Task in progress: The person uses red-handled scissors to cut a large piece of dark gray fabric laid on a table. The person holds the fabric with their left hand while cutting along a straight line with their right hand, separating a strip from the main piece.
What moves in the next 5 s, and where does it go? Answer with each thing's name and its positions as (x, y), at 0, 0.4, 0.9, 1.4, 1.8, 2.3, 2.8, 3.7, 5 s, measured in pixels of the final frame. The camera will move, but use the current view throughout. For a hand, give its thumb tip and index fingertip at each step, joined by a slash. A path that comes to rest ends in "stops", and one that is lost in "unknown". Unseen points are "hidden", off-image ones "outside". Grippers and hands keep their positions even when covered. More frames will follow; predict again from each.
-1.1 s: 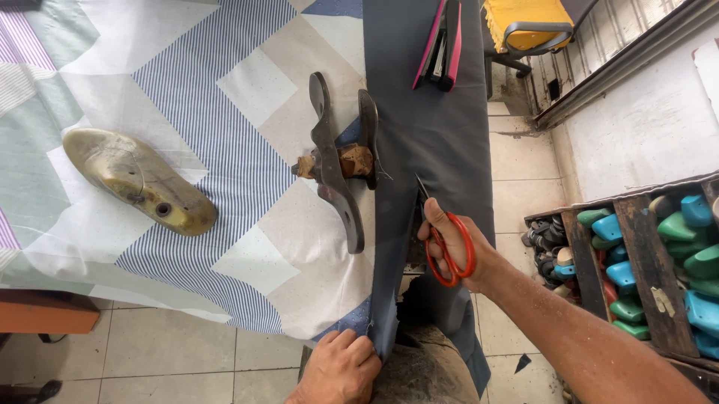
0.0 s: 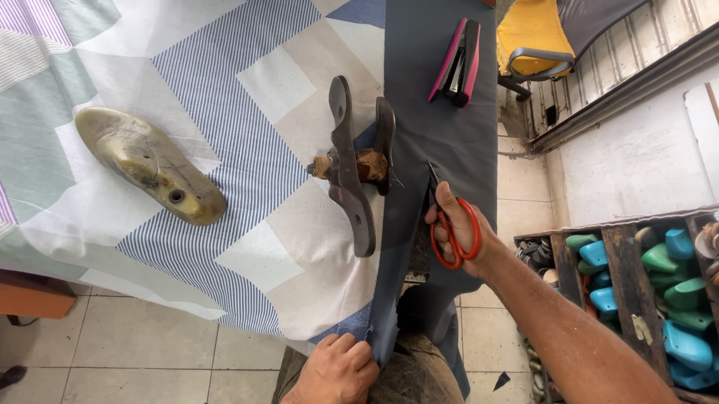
red-handled scissors: (448, 218) (447, 209) (445, 195) (446, 189) (456, 221) (466, 219) (454, 198) (449, 189) (442, 165)
dark gray fabric: (438, 151) (441, 146) (441, 140) (441, 137) (442, 151) (447, 147) (444, 138) (448, 135) (449, 125)
left hand: (366, 362)/(359, 379) (366, 361)/(358, 377) (367, 360)/(357, 378) (370, 361)/(357, 377) (384, 359)/(373, 341) (424, 226)/(407, 220) (429, 216)/(411, 202) (413, 205)/(412, 185) (412, 207)/(412, 220)
right hand: (443, 180)/(429, 222) (446, 169)/(429, 212) (444, 151)/(427, 200) (440, 148)/(429, 193) (444, 188)/(435, 225) (452, 192)/(441, 218) (441, 165)/(433, 200) (441, 150)/(427, 189) (434, 127)/(425, 170)

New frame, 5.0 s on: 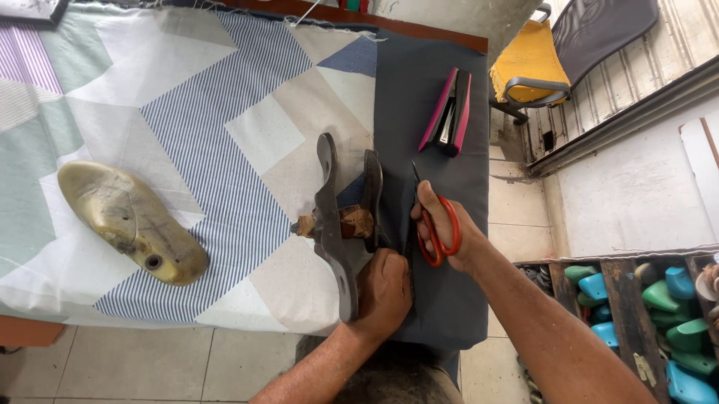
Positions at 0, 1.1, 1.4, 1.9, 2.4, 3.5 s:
red-handled scissors: (431, 218) (427, 189) (431, 194) (450, 117) (350, 130) (431, 202)
pink and black stapler: (447, 112) (447, 112) (447, 112) (442, 102) (329, 89) (321, 89)
dark gray fabric: (438, 180) (443, 176) (443, 171) (433, 182) (437, 164) (439, 169)
right hand: (423, 180)/(414, 220) (412, 150)/(414, 191) (415, 164)/(417, 209) (429, 105)/(469, 110) (342, 117)/(345, 74) (423, 163)/(415, 203)

